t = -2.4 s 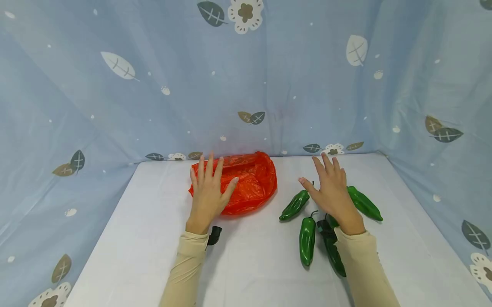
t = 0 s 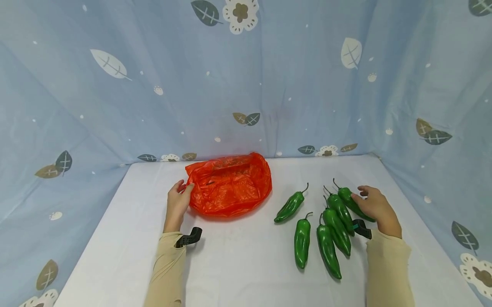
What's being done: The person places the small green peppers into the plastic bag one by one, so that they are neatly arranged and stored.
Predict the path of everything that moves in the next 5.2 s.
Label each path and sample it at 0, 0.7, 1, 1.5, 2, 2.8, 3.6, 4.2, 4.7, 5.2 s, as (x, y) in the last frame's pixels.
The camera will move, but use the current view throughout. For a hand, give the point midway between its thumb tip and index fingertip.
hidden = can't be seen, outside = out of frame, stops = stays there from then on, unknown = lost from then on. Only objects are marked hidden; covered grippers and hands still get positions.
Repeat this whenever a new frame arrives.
green pepper: (352, 202) (353, 202) (352, 202) (351, 202) (353, 196) (349, 191) (334, 189) (319, 184) (302, 178) (285, 177)
right hand: (358, 193) (357, 199) (357, 200) (357, 198) (359, 191) (354, 186) (338, 182) (322, 178) (305, 171) (287, 171)

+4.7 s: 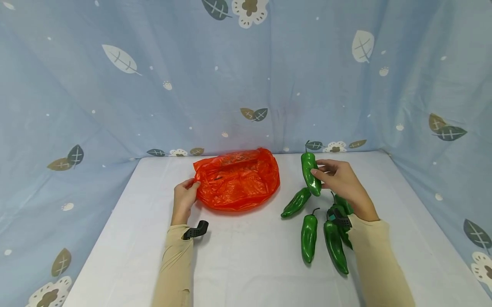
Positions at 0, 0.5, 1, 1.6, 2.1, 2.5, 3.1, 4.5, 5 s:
green pepper: (311, 173) (294, 172) (276, 168) (258, 171) (247, 172) (239, 174) (229, 178) (221, 184) (218, 185)
right hand: (313, 167) (295, 167) (276, 163) (258, 166) (246, 168) (238, 170) (230, 174) (219, 181) (216, 182)

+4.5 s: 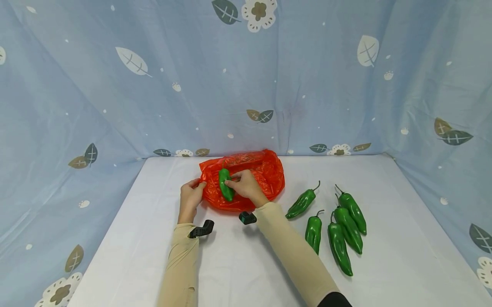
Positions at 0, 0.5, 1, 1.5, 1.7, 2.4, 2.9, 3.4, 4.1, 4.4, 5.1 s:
right hand: (225, 181) (221, 182) (219, 183) (218, 183) (218, 184) (219, 184) (224, 176) (229, 170) (258, 167) (278, 165) (324, 167)

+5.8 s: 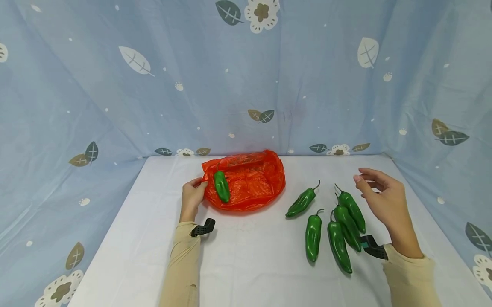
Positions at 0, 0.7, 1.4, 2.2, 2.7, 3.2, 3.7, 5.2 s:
right hand: (359, 174) (373, 183) (372, 193) (364, 204) (361, 207) (360, 211) (358, 212) (364, 206)

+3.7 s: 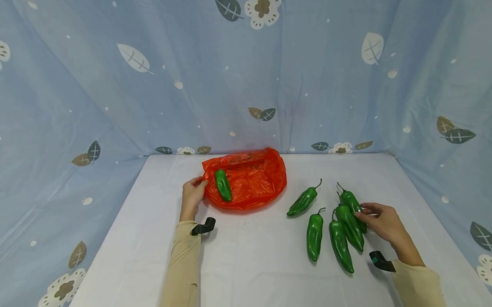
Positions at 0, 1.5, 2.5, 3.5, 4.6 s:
green pepper: (354, 210) (359, 203) (348, 192) (324, 179) (292, 170)
right hand: (360, 211) (366, 205) (354, 192) (330, 179) (295, 170)

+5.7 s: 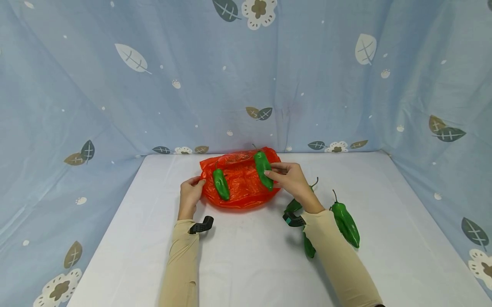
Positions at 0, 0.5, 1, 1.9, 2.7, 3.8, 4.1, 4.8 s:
green pepper: (264, 170) (257, 171) (251, 172) (241, 175) (237, 178) (234, 181) stops
right hand: (266, 169) (259, 171) (253, 172) (242, 175) (238, 177) (234, 181) stops

